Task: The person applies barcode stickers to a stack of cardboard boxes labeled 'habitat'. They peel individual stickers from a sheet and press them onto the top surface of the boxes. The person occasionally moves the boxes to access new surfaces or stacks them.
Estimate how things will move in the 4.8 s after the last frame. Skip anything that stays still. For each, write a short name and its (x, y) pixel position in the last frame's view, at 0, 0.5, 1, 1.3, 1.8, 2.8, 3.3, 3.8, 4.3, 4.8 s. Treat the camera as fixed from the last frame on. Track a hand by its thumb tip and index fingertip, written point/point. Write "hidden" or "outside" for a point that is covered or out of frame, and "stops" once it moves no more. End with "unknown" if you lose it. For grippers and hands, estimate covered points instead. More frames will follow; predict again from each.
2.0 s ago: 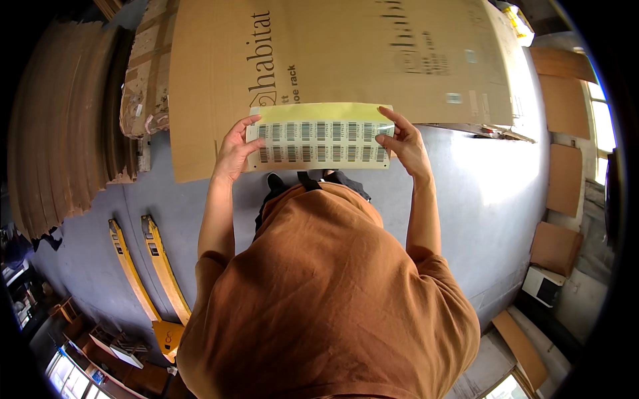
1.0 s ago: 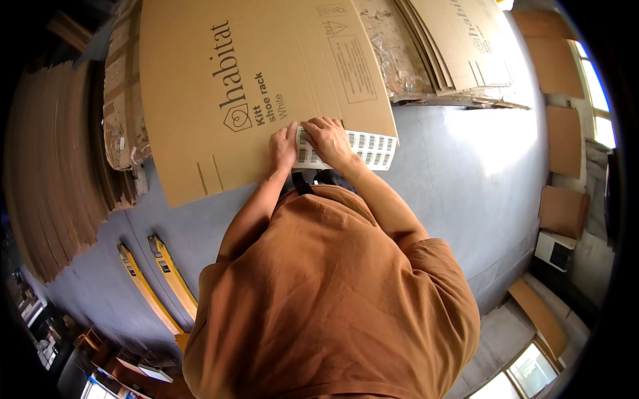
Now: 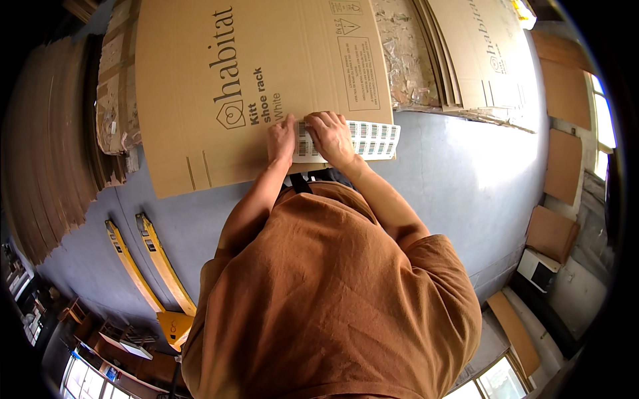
barcode sticker sheet: (346, 141) (348, 142) (347, 142) (345, 131) (349, 118) (344, 132) (346, 143) (352, 150) (355, 154) (342, 150)
left hand: (290, 114)/(295, 122) (287, 115)/(294, 123) (288, 114)/(295, 124) (289, 112)/(297, 117) (301, 112)/(307, 118) (288, 112)/(296, 116) (291, 115)/(296, 119) (309, 114)/(304, 121) (326, 111)/(319, 110) (303, 114)/(301, 116)
right hand: (310, 128)/(308, 117) (311, 130)/(310, 119) (309, 131)/(306, 119) (316, 125)/(319, 114) (313, 122)/(319, 123) (321, 129)/(319, 114) (321, 133)/(317, 126) (335, 75)/(334, 72) (323, 79)/(323, 76) (318, 90)/(325, 78)

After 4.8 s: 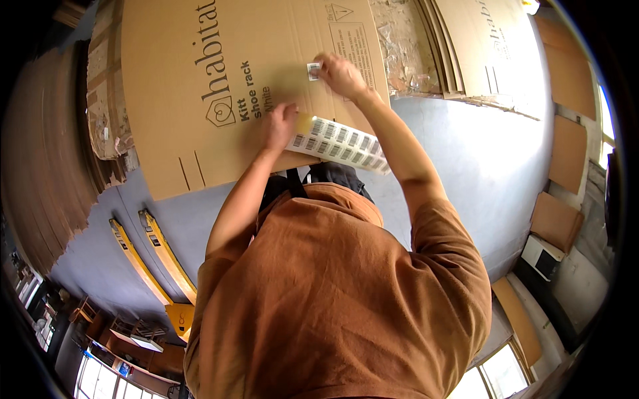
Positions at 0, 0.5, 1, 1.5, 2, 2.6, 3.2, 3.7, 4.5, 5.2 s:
barcode sticker sheet: (338, 143) (327, 163) (308, 177) (307, 168) (306, 181) (302, 176) (313, 185) (316, 176) (317, 153) (318, 143)
small barcode sticker: hidden hidden hidden (299, 150) (283, 138) (281, 142) hidden hidden hidden hidden
left hand: (296, 106)/(294, 109) (278, 123)/(280, 129) (288, 139)/(298, 145) (272, 135)/(269, 141) (280, 154)/(275, 153) (264, 143)/(260, 150) (283, 164)/(278, 142) (298, 155)/(292, 157) (297, 121)/(286, 132) (296, 110)/(283, 123)
right hand: (311, 80)/(319, 67) (300, 144)/(296, 136) (296, 161)/(288, 151) (310, 144)/(308, 141) (291, 135)/(299, 118) (302, 161)/(305, 148) (311, 165)/(316, 160) (313, 159)/(308, 149) (316, 135)/(309, 128) (303, 130)/(298, 119)

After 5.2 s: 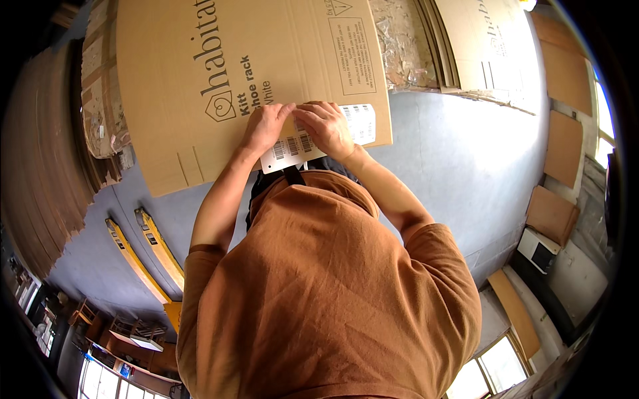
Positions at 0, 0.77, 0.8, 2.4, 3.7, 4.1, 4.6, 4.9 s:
barcode sticker sheet: (316, 137) (332, 129) (332, 129) (319, 139) (326, 138) (321, 152) stops
small barcode sticker: hidden (314, 70) (314, 69) (340, 54) stops
left hand: (294, 104)/(281, 118) (311, 104)/(312, 84) (311, 104)/(313, 83) (299, 117)/(294, 115) (299, 124)/(291, 124) (301, 128)/(294, 118) (305, 127)/(298, 95) (304, 127)/(297, 97)
right hand: (301, 124)/(297, 113) (316, 64)/(312, 64) (315, 64)/(312, 64) (308, 124)/(303, 120) (331, 117)/(332, 110) (319, 95)/(326, 92) (314, 95)/(321, 93) (313, 90)/(326, 89)

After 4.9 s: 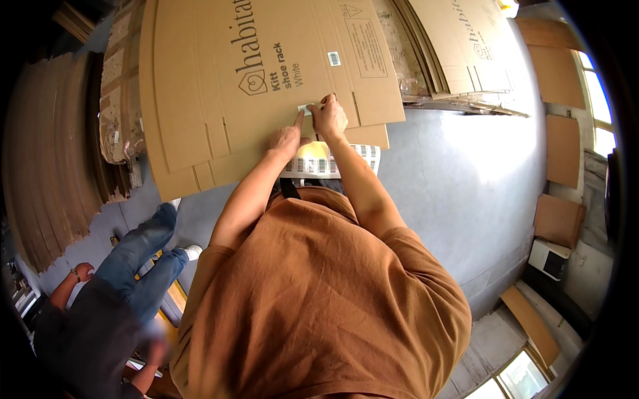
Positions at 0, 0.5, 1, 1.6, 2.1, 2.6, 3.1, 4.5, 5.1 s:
barcode sticker sheet: (326, 160) (296, 159) (290, 151) (291, 151) (289, 151) (291, 148) (298, 145) (301, 150) (283, 176)
left hand: (308, 139)/(300, 111) (275, 137)/(265, 139) (282, 146)/(276, 140) (285, 138)/(283, 131) (291, 134)/(286, 128) (286, 125)/(287, 128) (297, 124)/(287, 126) (294, 125)/(288, 128) (280, 159)/(273, 159)
right hand: (314, 105)/(326, 104) (317, 144)/(316, 135) (309, 140)/(309, 134) (297, 130)/(296, 125) (300, 130)/(299, 125) (298, 126)/(298, 123) (325, 83)/(324, 83) (310, 132)/(308, 127) (298, 138)/(301, 140)

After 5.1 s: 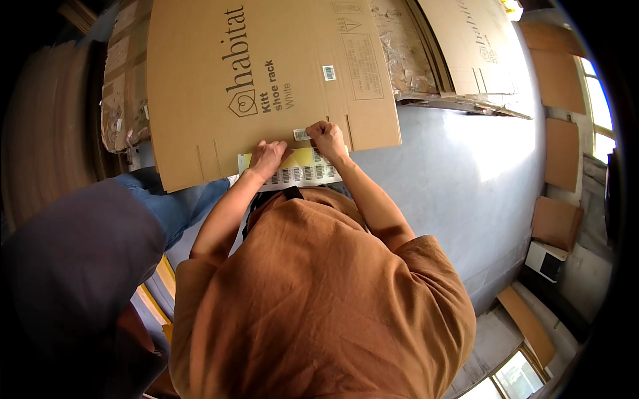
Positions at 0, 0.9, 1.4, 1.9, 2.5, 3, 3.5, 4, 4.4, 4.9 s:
barcode sticker sheet: (293, 168) (297, 164) (310, 152) (308, 153) (315, 153) (313, 151) (312, 151) (300, 144) (299, 146) (307, 146)
left hand: (290, 150)/(282, 151) (296, 155)/(290, 140) (312, 152)/(304, 149) (316, 157)/(309, 151) (323, 157)/(315, 154) (317, 150)/(308, 146) (313, 146)/(304, 144) (298, 137)/(292, 136) (299, 136)/(292, 133) (301, 142)/(295, 137)
right hand: (308, 129)/(311, 132) (305, 108)/(311, 102) unknown

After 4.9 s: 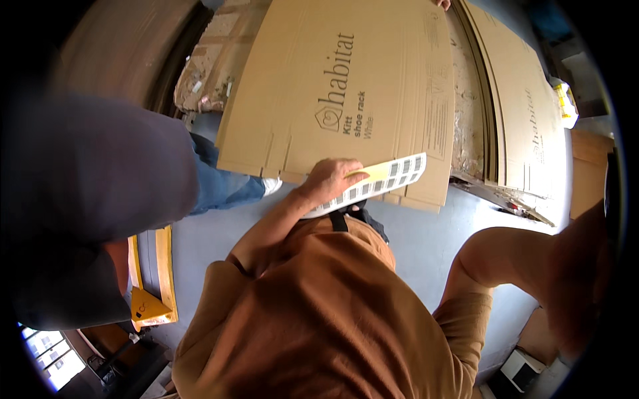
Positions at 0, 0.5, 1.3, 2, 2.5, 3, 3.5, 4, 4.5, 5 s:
barcode sticker sheet: (367, 183) (368, 175) (373, 174) (380, 175) (382, 169) (369, 166) (356, 163) (341, 176) (345, 178) (361, 167)
left hand: (365, 176)/(360, 171) (368, 171)/(359, 167) (368, 174)/(364, 166) (373, 177)/(372, 168) (376, 163)/(372, 158) (358, 147)/(357, 145) (377, 159)/(375, 151) (372, 158)/(366, 152) (361, 155)/(356, 155) (384, 158)/(392, 141)

